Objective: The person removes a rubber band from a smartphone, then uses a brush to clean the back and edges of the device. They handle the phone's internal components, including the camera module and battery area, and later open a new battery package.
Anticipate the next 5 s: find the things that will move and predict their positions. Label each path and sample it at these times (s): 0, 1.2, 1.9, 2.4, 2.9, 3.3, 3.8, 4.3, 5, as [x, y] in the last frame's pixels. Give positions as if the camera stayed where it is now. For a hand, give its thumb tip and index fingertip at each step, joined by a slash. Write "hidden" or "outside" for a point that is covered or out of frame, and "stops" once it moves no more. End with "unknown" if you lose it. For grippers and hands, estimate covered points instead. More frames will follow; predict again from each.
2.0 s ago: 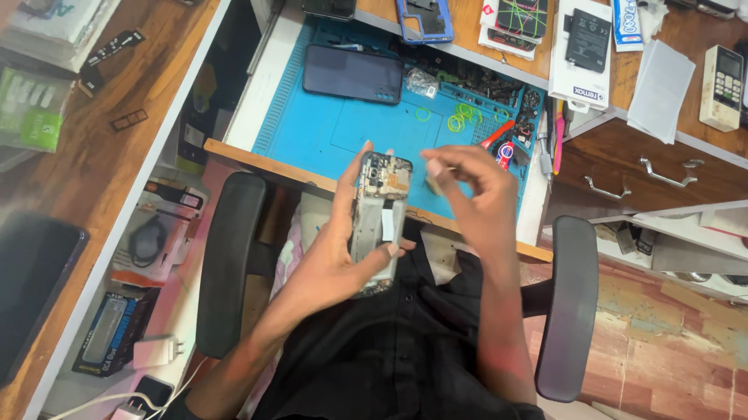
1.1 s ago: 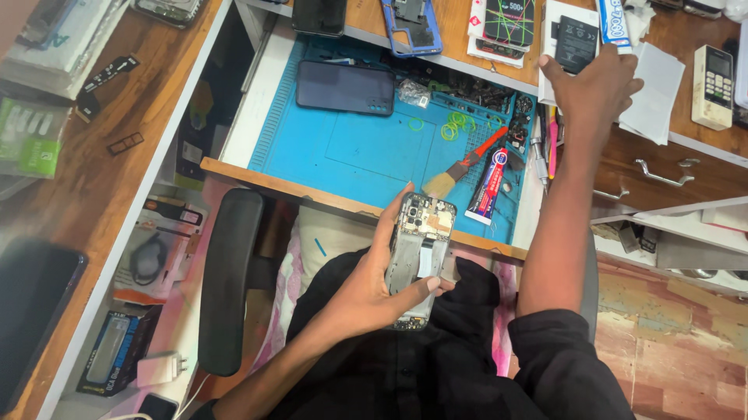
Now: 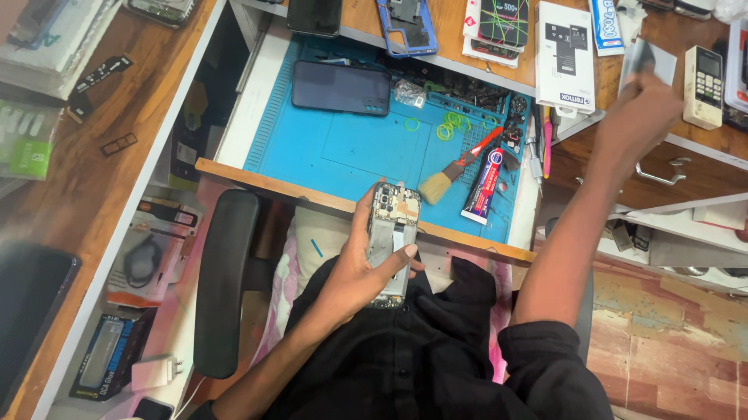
opened smartphone with exposed internals: [392, 243] [360, 175] [306, 97] [276, 92] [264, 112] [240, 116] [262, 108] [339, 114] [365, 164]
black phone battery: [639, 61] [636, 79] stops
white battery box: [566, 56] [434, 141] [363, 178] [345, 169] [337, 174] [324, 182] [344, 191] [380, 207] [443, 170]
white pouch with blue print: hidden hidden hidden [424, 187] [408, 192] [423, 191] [480, 265] [461, 288] [466, 281]
left hand: [413, 251]/[380, 181] [376, 185]/[370, 147] [327, 235]/[332, 120] [262, 195]/[282, 98] [280, 201]/[298, 124] [239, 201]/[280, 130] [225, 167]/[287, 105] [333, 172]/[379, 141] [413, 203]/[418, 193]
right hand: [637, 78]/[633, 71] [490, 192]/[486, 162] [453, 200]/[449, 199] [473, 193]/[469, 166] [407, 196]/[412, 194] [465, 185]/[457, 179] [484, 208]/[443, 214] [457, 221]/[431, 217] [468, 205]/[448, 205]

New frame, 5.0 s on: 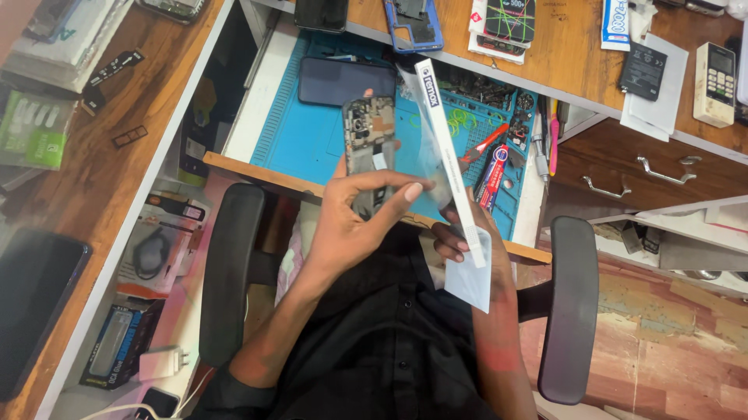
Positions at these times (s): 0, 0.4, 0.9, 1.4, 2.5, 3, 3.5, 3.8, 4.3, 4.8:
opened smartphone with exposed internals: [370, 154] [324, 153] [370, 167] hidden [363, 169] [344, 164] [356, 177] [358, 183] [367, 184] [383, 194]
white battery box: [449, 161] [578, 143] [450, 191] [392, 178] [431, 163] [520, 134] [540, 109] [538, 118] [719, 184] hidden
white pouch with blue print: [470, 274] [523, 274] [484, 279] [473, 273] [478, 280] [546, 239] [579, 206] [569, 220] [695, 321] hidden
clear plastic film: [430, 163] [402, 130] [443, 142] [477, 152] [471, 136] [544, 117] [563, 75] hidden hidden hidden
left hand: [419, 193]/[423, 183] [370, 170]/[377, 172] [396, 232]/[400, 212] [393, 238]/[397, 212] [412, 215]/[416, 202] [394, 198]/[396, 179] [402, 201]/[405, 184] [403, 201]/[405, 184] [405, 204]/[407, 168] [416, 210]/[417, 168]
right hand: [473, 198]/[453, 198] [567, 207]/[537, 200] [485, 212]/[457, 197] [476, 214]/[459, 194] [450, 224]/[445, 211] [562, 155]/[549, 158] [588, 117]/[581, 117] [579, 130]/[559, 127] [733, 253]/[730, 233] [583, 278]/[584, 287]

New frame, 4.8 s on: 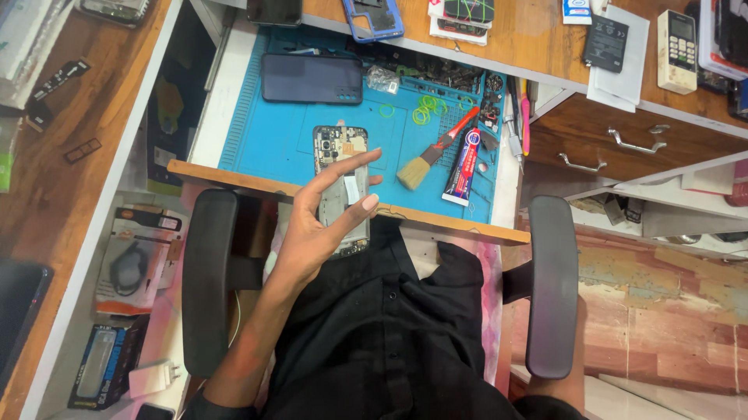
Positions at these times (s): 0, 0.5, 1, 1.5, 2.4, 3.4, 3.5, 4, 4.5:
opened smartphone with exposed internals: [342, 189] [348, 191] [347, 191] [404, 215] [336, 171] [341, 182] [341, 179] [296, 163] [346, 189]
white pouch with blue print: hidden hidden hidden [584, 201] [420, 220] [420, 217] [415, 220] [359, 213] [437, 210]
new replacement battery: hidden hidden hidden hidden hidden hidden hidden [407, 233] [483, 273]
left hand: [377, 202]/[376, 159] [379, 200]/[383, 170] [380, 200]/[383, 176] [442, 245]/[441, 218] [378, 196]/[366, 205] [387, 216]/[369, 215] [387, 216]/[372, 216] [345, 212]/[336, 207] [387, 233]/[384, 217]
right hand: [570, 252]/[571, 262] [542, 213]/[542, 220] [565, 203]/[562, 204] [653, 127]/[604, 139] [473, 182]/[426, 183] [475, 189]/[423, 183] [471, 187]/[413, 189] [423, 209]/[401, 198] [455, 218]/[445, 227]

